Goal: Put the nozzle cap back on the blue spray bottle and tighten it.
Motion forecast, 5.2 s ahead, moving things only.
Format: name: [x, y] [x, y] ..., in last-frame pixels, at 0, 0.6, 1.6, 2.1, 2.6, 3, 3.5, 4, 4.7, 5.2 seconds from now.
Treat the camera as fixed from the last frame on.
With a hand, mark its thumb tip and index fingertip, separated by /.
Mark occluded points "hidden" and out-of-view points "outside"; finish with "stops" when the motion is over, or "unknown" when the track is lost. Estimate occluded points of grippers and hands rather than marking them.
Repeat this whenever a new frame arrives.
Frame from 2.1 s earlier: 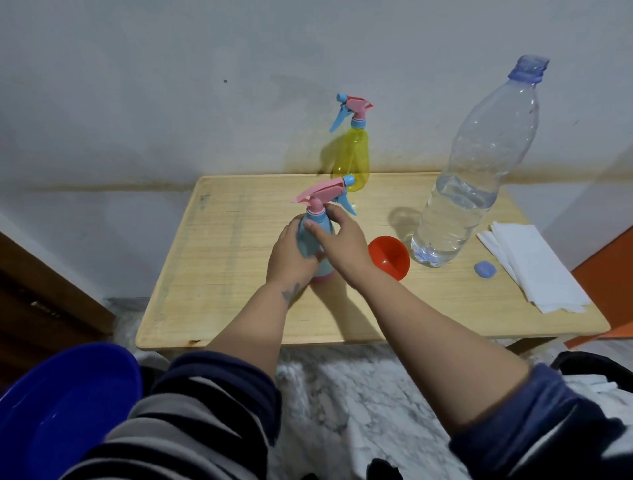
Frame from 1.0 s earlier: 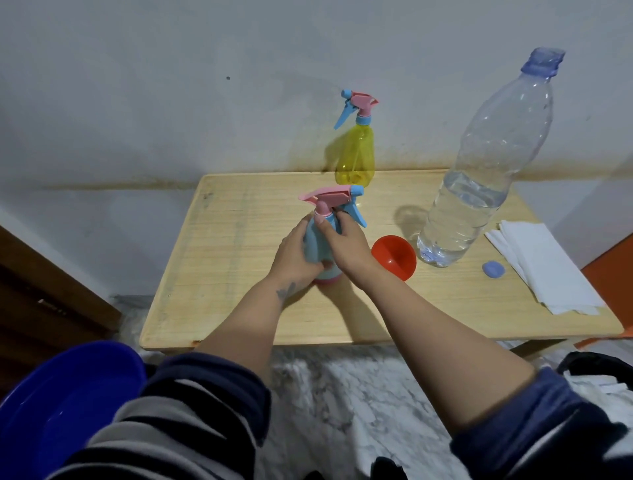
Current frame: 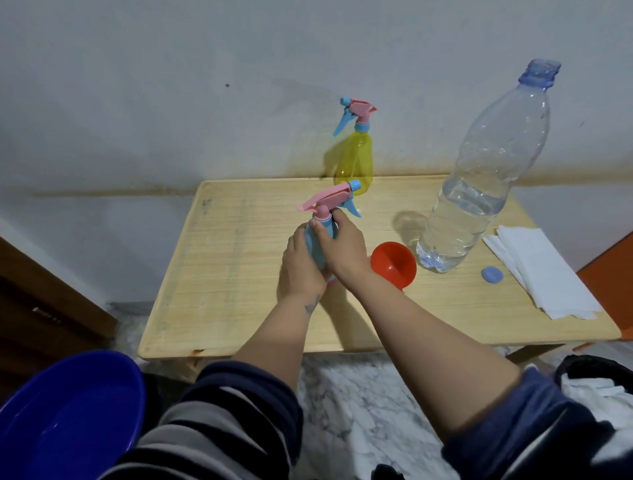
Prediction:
blue spray bottle: [320, 248] [346, 266] [392, 303] [388, 305] [403, 299] [407, 308] [395, 329] [348, 271] [318, 241] [307, 192]
pink and blue spray nozzle cap: [329, 198] [372, 188] [359, 221] [357, 224] [377, 217] [378, 224] [363, 243] [348, 187] [313, 168] [304, 131]
left hand: [334, 260]/[312, 227] [371, 297]/[332, 249] [321, 298]/[306, 274] [321, 292]/[304, 271] [325, 289]/[309, 269] [329, 289]/[312, 270] [325, 295]/[308, 273] [344, 278]/[327, 247] [332, 246]/[301, 229] [320, 204]/[293, 181]
right hand: [315, 217]/[316, 216] [352, 198]/[371, 198] [344, 227]/[352, 243] [335, 224]/[343, 237] [363, 215]/[374, 235] [366, 222]/[375, 251] [350, 240]/[357, 259] [326, 194]/[341, 199] [292, 197]/[317, 159] [291, 157]/[305, 150]

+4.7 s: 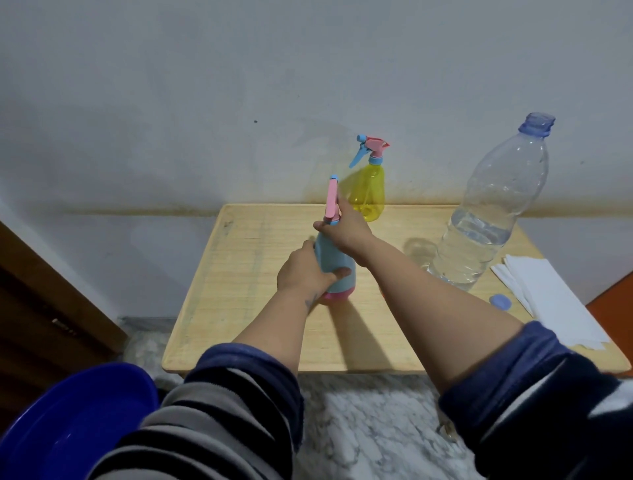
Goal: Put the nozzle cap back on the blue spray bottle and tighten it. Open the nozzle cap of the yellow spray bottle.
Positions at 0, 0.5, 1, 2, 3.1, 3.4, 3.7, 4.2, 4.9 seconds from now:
blue spray bottle: [335, 264] [325, 221] [318, 195] stops
pink and blue spray nozzle cap: [332, 198] [324, 164] [315, 151] stops
yellow spray bottle: [368, 193] [368, 193] [368, 193] [367, 193] [334, 264] [328, 281] [328, 287] stops
pink and blue spray nozzle cap: [373, 146] [373, 146] [373, 146] [374, 145] [331, 203] [325, 231] [326, 235] [332, 244] [333, 242]
left hand: [348, 269]/[318, 252] [336, 230]/[311, 208] [323, 203]/[305, 185] [376, 200]/[353, 181] [347, 261]/[326, 239] [341, 283]/[321, 259] stops
right hand: [312, 223]/[335, 189] [311, 187]/[324, 180] [311, 172]/[317, 163] [374, 161]/[388, 157] [320, 214]/[338, 218] [318, 244]/[333, 246] [320, 249]/[332, 244] [319, 260]/[339, 247] [328, 258]/[336, 229]

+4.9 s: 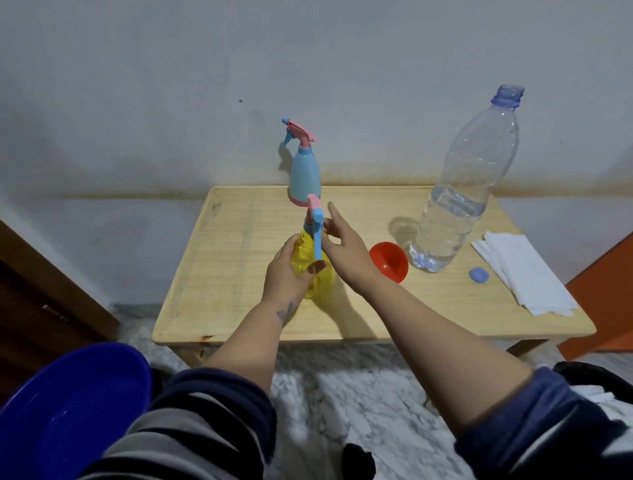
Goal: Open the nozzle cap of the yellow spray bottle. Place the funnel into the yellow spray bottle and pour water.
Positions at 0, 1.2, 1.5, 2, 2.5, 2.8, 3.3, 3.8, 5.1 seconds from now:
pink and blue spray nozzle cap: [315, 213] [339, 131] [353, 80] [314, 220] [327, 238] stops
red plastic funnel: [389, 261] [389, 261] [389, 261] [389, 261] [389, 261] [389, 261] [381, 261] [375, 264] [314, 201]
right hand: [311, 230]/[320, 204] [327, 147]/[329, 137] [339, 104]/[336, 101] [324, 222]/[326, 217] [330, 237]/[332, 223] [362, 269]/[357, 230] [381, 277]/[387, 234] [375, 281]/[382, 234] [301, 225]/[325, 180]

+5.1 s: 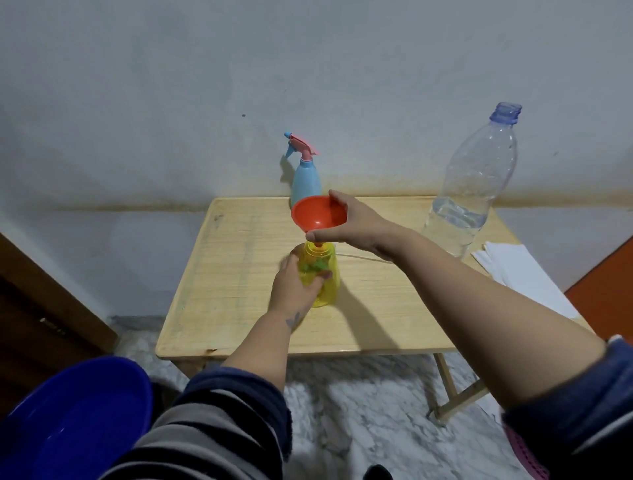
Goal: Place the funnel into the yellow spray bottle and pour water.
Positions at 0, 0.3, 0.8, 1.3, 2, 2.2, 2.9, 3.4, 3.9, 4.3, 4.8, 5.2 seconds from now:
large clear plastic water bottle: [470, 190] [470, 190] [470, 190] [470, 190] [470, 194] [477, 203] [462, 247] [477, 259] [492, 264] [496, 259] [497, 258] [489, 262]
left hand: [328, 272]/[307, 249] [333, 270]/[305, 242] [336, 289]/[297, 260] [445, 248]/[415, 236] [492, 189]/[446, 167] [500, 187]/[446, 167] [338, 297]/[312, 296] [341, 264]/[289, 238] [334, 262]/[304, 243] stops
right hand: [307, 238]/[329, 194] [309, 234]/[334, 189] [380, 217]/[385, 205] [479, 244]/[482, 219] [448, 217]/[468, 188] [455, 217]/[474, 192] [428, 243]/[439, 156] [432, 249]/[402, 173] [441, 253]/[393, 182] [443, 251]/[393, 182] [443, 250]/[392, 181] [439, 255]/[393, 183]

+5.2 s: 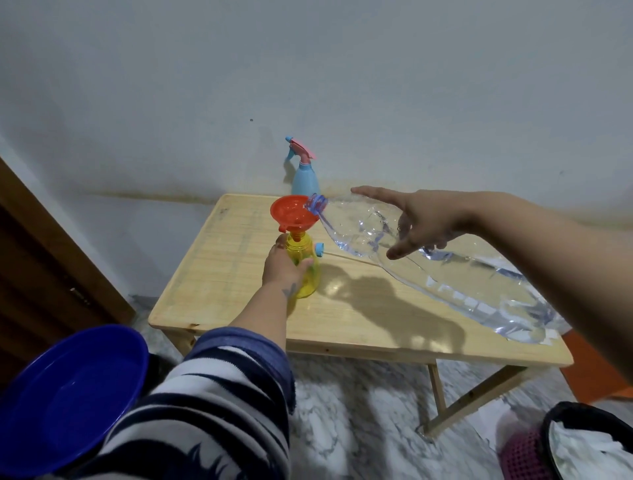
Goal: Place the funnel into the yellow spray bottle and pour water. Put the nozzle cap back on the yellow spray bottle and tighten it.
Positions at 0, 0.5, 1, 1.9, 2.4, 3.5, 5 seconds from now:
red plastic funnel: [294, 213] [294, 213] [294, 213] [294, 213] [295, 214] [291, 207] [333, 225]
large clear plastic water bottle: [431, 263] [407, 226] [430, 201] [443, 192] stops
right hand: [390, 254]/[354, 185] [386, 223]/[396, 134] [413, 205]/[469, 142] [386, 257]/[442, 229] [284, 243]/[321, 189] [282, 231]/[313, 188] [334, 246]/[356, 211]

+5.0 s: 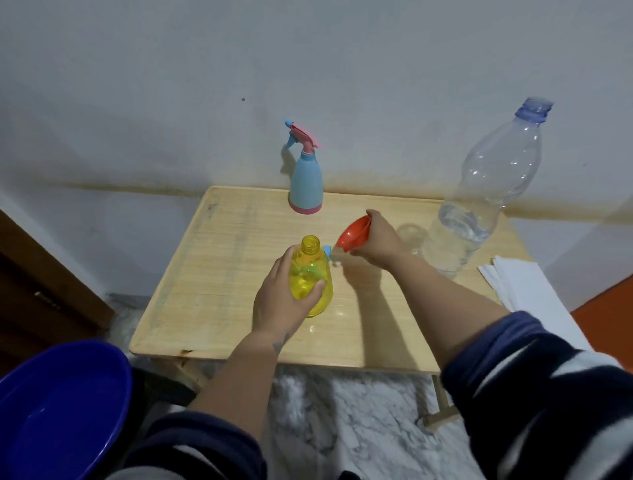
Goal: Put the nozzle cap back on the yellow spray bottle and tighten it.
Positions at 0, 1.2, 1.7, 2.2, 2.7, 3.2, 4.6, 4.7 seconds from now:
pink and blue spray nozzle cap: [327, 251] [312, 229] [326, 99] [310, 84] [307, 194] [309, 225] [320, 216] [321, 216]
red plastic funnel: [354, 235] [351, 256] stops
right hand: [347, 252]/[370, 210] [322, 229]/[326, 225] [327, 128]/[326, 123] [313, 114]/[312, 107] [307, 212]/[306, 196] [311, 237]/[307, 219] [310, 231]/[310, 228] [310, 232]/[310, 228]

